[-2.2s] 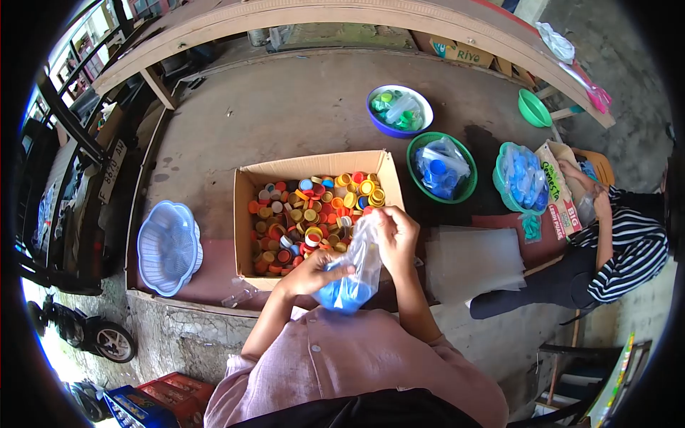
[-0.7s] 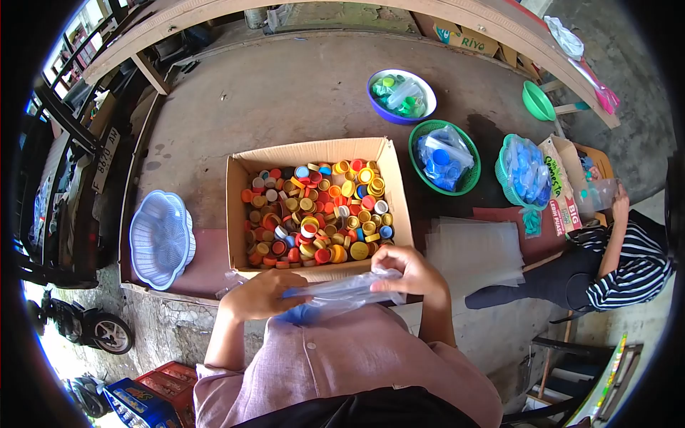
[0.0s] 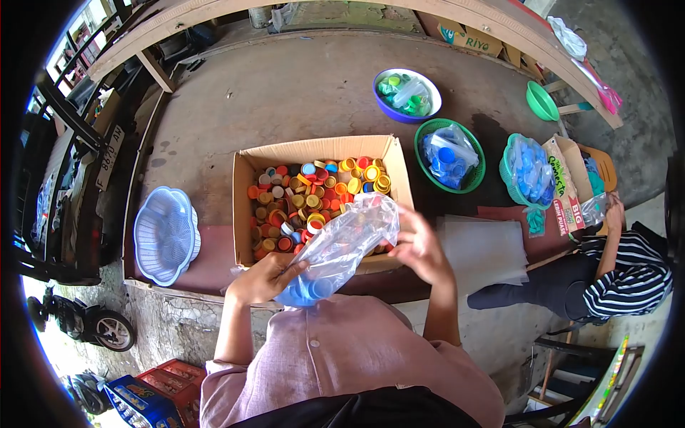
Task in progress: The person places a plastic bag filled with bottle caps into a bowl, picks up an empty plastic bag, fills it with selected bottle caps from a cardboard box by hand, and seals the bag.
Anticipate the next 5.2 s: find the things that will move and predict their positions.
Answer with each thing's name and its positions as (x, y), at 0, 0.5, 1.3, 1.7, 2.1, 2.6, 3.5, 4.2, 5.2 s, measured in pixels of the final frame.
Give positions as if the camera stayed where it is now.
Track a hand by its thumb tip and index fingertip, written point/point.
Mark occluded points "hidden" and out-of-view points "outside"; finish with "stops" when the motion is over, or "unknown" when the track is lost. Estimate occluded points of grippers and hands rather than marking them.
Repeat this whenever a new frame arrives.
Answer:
clear plastic bag with blue bottle caps: (336, 254) (343, 250) (352, 259) (364, 267) (381, 300) (389, 267) (384, 262) (382, 273) (377, 270)
left hand: (306, 263)/(305, 272) (306, 249)/(313, 259) (336, 243)/(339, 201) (335, 259)/(330, 242) (342, 345)/(340, 328) (331, 258)/(340, 250) (327, 243)/(387, 220) (338, 273)/(398, 255) (338, 234)/(390, 212)
right hand: (399, 242)/(400, 203) (416, 214)/(419, 197) (377, 238)/(381, 230) (414, 259)/(443, 238) (412, 283)/(445, 253) (430, 261)/(471, 242) (425, 234)/(449, 224) (418, 224)/(426, 215) (415, 267)/(440, 256)

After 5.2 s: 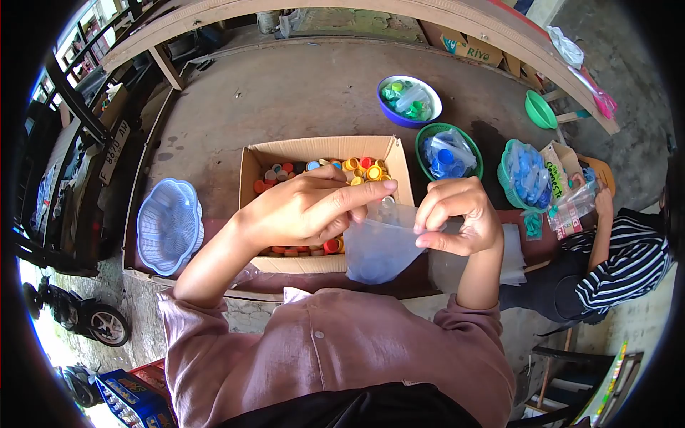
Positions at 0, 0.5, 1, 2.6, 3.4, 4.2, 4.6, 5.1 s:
clear plastic bag with blue bottle caps: (381, 244) (364, 247) (380, 241) (393, 247) (361, 149) (365, 228) (363, 192) (359, 203)
left hand: (345, 213)/(394, 184) (335, 213)/(374, 179) (331, 208)/(349, 199) (345, 255)/(355, 248) (328, 116)/(340, 41) (346, 227)/(359, 219) (345, 210)/(347, 215) (339, 210)/(341, 224)
right hand: (416, 243)/(439, 234) (409, 218)/(432, 203) (420, 216)/(441, 211) (419, 204)/(435, 201) (423, 139)/(450, 137) (394, 227)/(406, 171) (374, 211)/(369, 205) (372, 206)/(372, 209)

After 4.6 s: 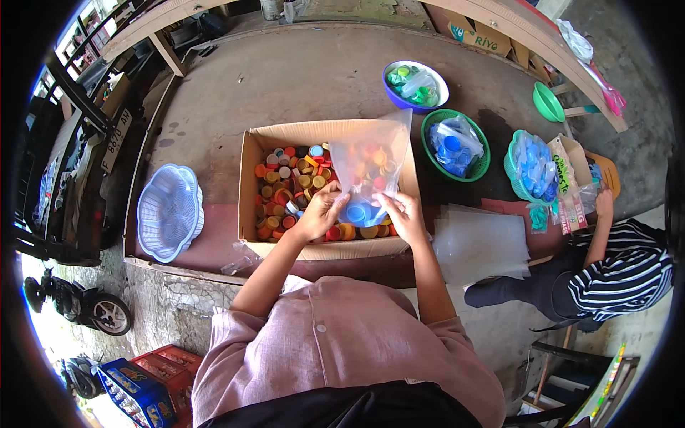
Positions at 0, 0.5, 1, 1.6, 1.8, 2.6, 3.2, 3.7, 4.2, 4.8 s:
clear plastic bag with blue bottle caps: (367, 177) (363, 189) (365, 200) (366, 205) (365, 206) (359, 216) (356, 237) (354, 241) (355, 238) (348, 234)
left hand: (348, 195)/(350, 200) (341, 194)/(343, 209) (344, 193)/(345, 205) (343, 192)/(337, 193) (341, 188)/(338, 184) (327, 220)/(322, 192) (325, 266)/(328, 248) (320, 274)/(322, 261) (322, 266)/(323, 258) (327, 260)/(313, 239)
right hand: (378, 196)/(372, 190) (376, 192)/(376, 195) (383, 191)/(397, 174) (382, 199)/(399, 176) (386, 190)/(401, 173) (386, 234)/(401, 194) (384, 270)/(382, 260) (382, 279)/(381, 276) (379, 273)/(379, 271) (385, 261)/(386, 257)

